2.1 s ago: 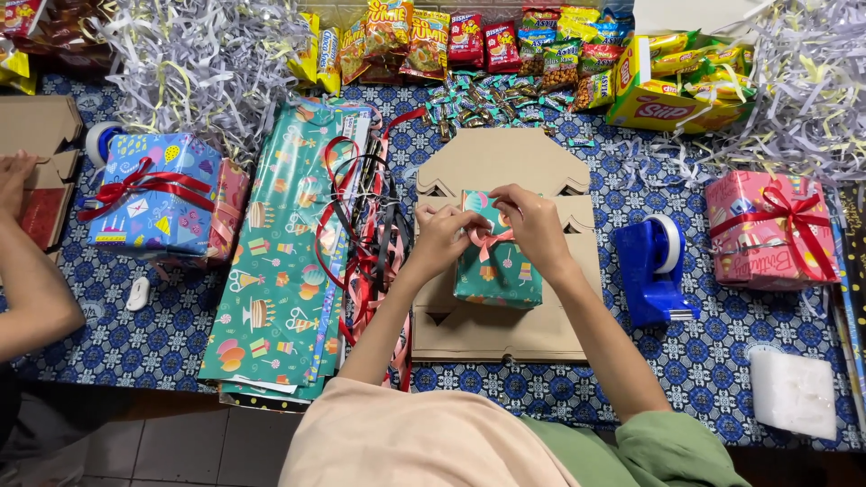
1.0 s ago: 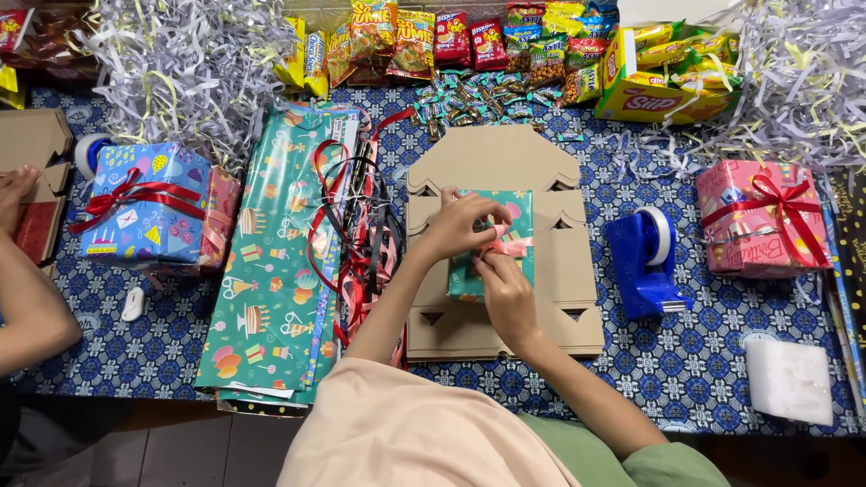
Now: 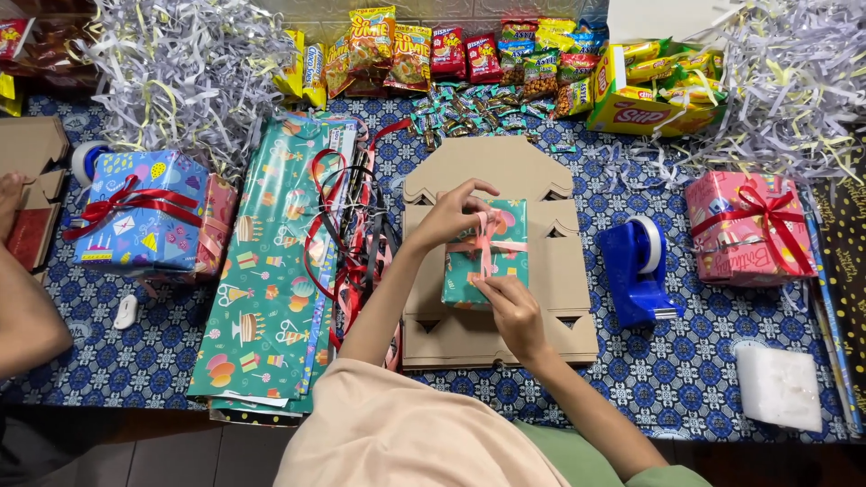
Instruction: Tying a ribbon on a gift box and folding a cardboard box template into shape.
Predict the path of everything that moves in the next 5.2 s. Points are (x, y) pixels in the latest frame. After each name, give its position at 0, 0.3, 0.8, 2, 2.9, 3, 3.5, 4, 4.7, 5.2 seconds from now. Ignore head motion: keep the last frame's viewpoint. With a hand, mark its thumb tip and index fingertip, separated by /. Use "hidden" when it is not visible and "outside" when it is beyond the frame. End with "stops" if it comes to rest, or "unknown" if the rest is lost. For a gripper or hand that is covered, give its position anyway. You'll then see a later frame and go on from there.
left hand: (488, 218)/(495, 196) (488, 221)/(492, 197) (492, 224)/(493, 199) (486, 238)/(479, 233) (499, 241)/(498, 229) (500, 232)/(496, 226) (491, 222)/(487, 216) (493, 224)/(488, 219) (491, 216)/(493, 190) (494, 204)/(494, 171)
right hand: (490, 285)/(474, 280) (497, 284)/(478, 285) (505, 289)/(486, 296) (491, 209)/(499, 204) (519, 209)/(512, 203) (527, 211)/(517, 205) (489, 258)/(475, 254) (466, 267)/(470, 269) (493, 265)/(484, 263) (490, 263)/(486, 271)

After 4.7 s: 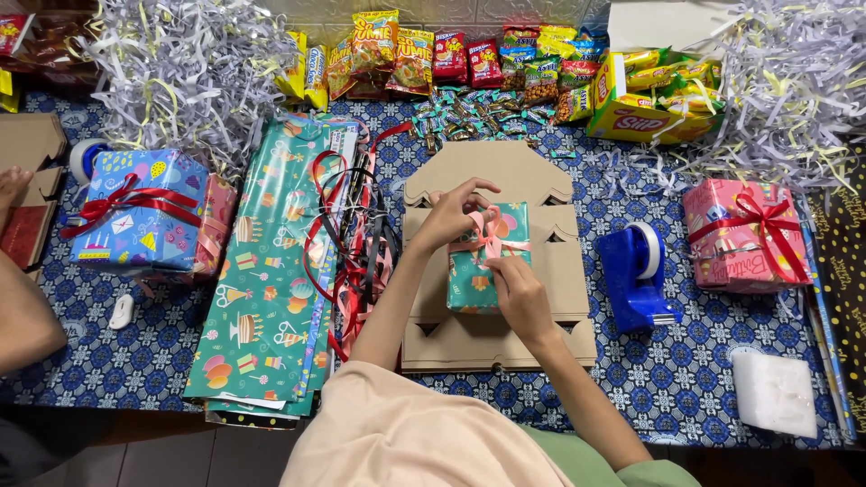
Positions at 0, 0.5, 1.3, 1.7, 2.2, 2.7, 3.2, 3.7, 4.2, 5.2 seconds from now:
left hand: (493, 219)/(495, 194) (495, 207)/(496, 174) (491, 211)/(491, 175) (492, 210)/(493, 178) (494, 211)/(498, 183) (494, 205)/(484, 196) (491, 217)/(486, 205) (469, 234)/(485, 202) (472, 252)/(474, 209) (480, 217)/(479, 206)
right hand: (495, 268)/(486, 266) (491, 266)/(488, 274) (494, 269)/(492, 281) (492, 269)/(489, 281) (493, 269)/(491, 281) (506, 277)/(508, 257) (505, 277)/(485, 254) (500, 278)/(475, 268) (505, 277)/(495, 268) (485, 282)/(479, 263)

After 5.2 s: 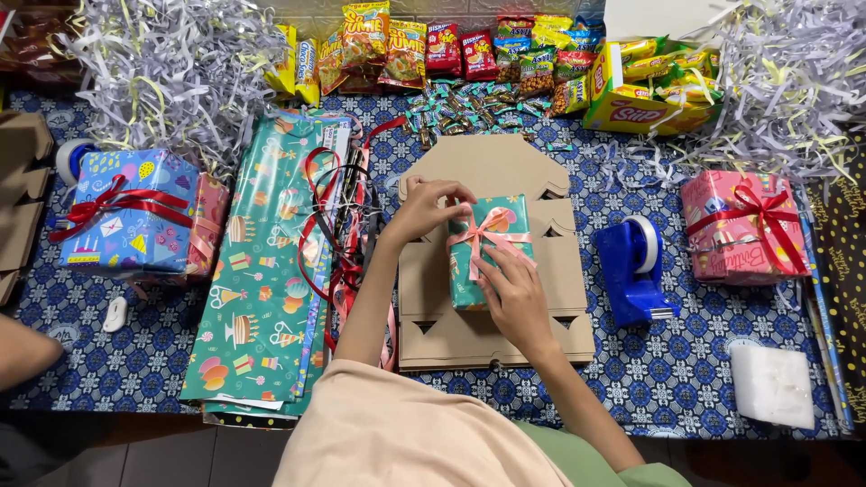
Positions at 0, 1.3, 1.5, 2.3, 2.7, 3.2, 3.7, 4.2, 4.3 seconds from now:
left hand: (475, 213)/(473, 202) (446, 221)/(448, 216) (463, 242)/(462, 242) (483, 243)/(484, 219) (479, 247)/(482, 222) (486, 260)/(485, 224) (486, 266)/(483, 222) stops
right hand: (480, 279)/(474, 261) (519, 221)/(513, 205) (513, 229)/(508, 224) (511, 226)/(512, 203) (511, 243)/(506, 236) (501, 244)/(500, 237) (498, 266)/(500, 243) (490, 267)/(490, 236) (489, 267)/(486, 242)

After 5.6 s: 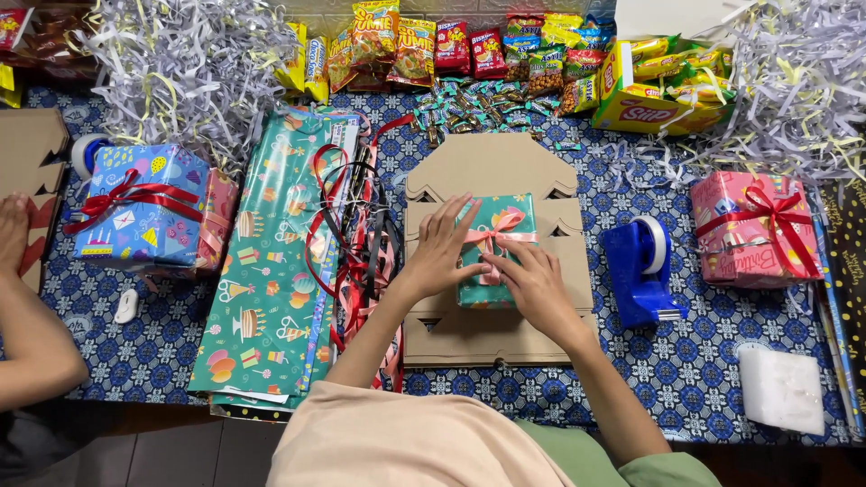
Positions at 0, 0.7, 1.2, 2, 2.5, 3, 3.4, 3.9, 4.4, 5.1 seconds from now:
teal wrapped gift box: (497, 250) (497, 250) (497, 250) (497, 250) (497, 250) (499, 251) (501, 251) (500, 250) (510, 241) (726, 226)
pink ribbon bow: (491, 235) (487, 233) (488, 237) (491, 238) (493, 236) (494, 238) (498, 240) (496, 239) (507, 227) (739, 210)
left hand: (493, 270)/(480, 203) (488, 211)/(480, 207) (483, 205)/(485, 197) (457, 204)/(465, 187) (440, 238)/(431, 212) (458, 264)/(451, 236) (456, 273)/(456, 244) (458, 278)/(453, 246) (478, 277)/(460, 237) (705, 288)/(672, 208)
right hand: (500, 277)/(485, 258) (508, 279)/(484, 266) (507, 279)/(493, 274) (522, 271)/(491, 263) (547, 258)/(562, 225) (538, 268)/(550, 239) (537, 273)/(542, 245) (536, 275)/(540, 244) (557, 269)/(555, 234) (786, 284)/(778, 238)

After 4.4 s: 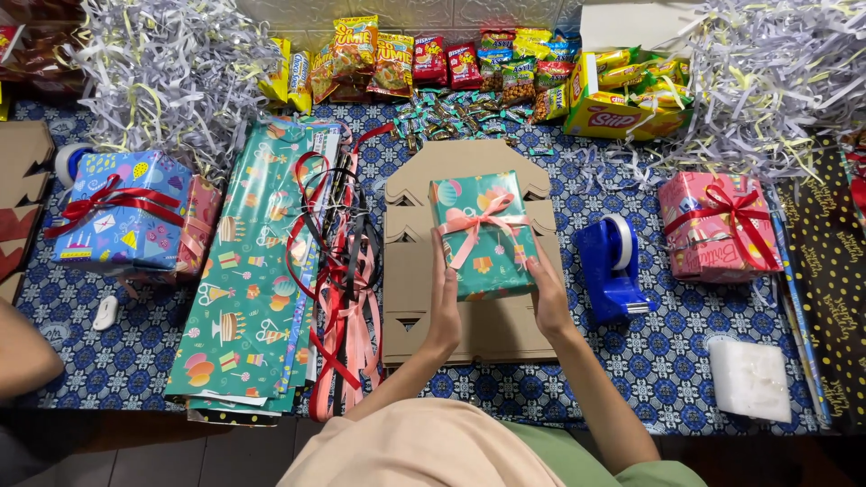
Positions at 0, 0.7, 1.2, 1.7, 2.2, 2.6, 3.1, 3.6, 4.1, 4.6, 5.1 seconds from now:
teal wrapped gift box: (484, 235) (680, 215) (808, 200) (802, 199) (775, 201) (773, 202) (771, 200) (753, 206) stops
pink ribbon bow: (480, 221) (686, 198) (821, 180) (813, 178) (784, 182) (784, 183) (783, 178) (761, 186) stops
left hand: (451, 267)/(436, 231) (662, 271)/(630, 198) (790, 246)/(752, 178) (801, 235)/(753, 178) (775, 235)/(727, 186) (774, 236)/(728, 188) (804, 272)/(780, 199) (624, 307)/(627, 310) (504, 248)/(508, 246) (521, 217)/(530, 222) (484, 258)/(489, 256)
right hand: (529, 261)/(528, 228) (737, 267)/(730, 226) outside/(865, 209) outside/(851, 208) (843, 229)/(846, 198) (838, 230)/(835, 206) (841, 225)/(845, 206) (829, 240)/(830, 219) (418, 400)/(400, 413) unknown

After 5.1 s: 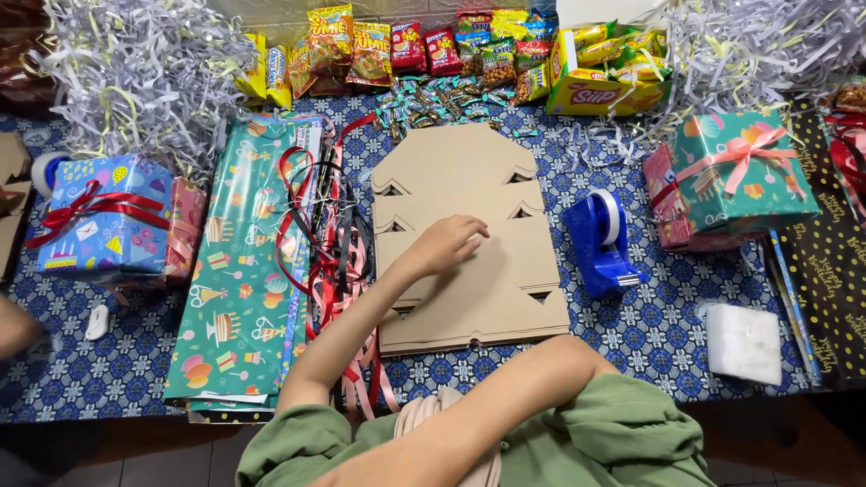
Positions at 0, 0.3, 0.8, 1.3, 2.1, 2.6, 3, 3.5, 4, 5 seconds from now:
brown cardboard box template: (464, 235) (464, 235) (464, 235) (464, 235) (464, 235) (464, 235) (461, 228) (461, 223) (464, 221) (461, 183)
left hand: (477, 241)/(482, 239) (458, 309)/(474, 276) (456, 337)/(467, 291) (456, 330)/(466, 288) (454, 325)/(463, 288) (454, 319)/(462, 286) (454, 319)/(462, 287) (448, 305)/(453, 276) (397, 246)/(364, 221) (398, 220)/(402, 220)

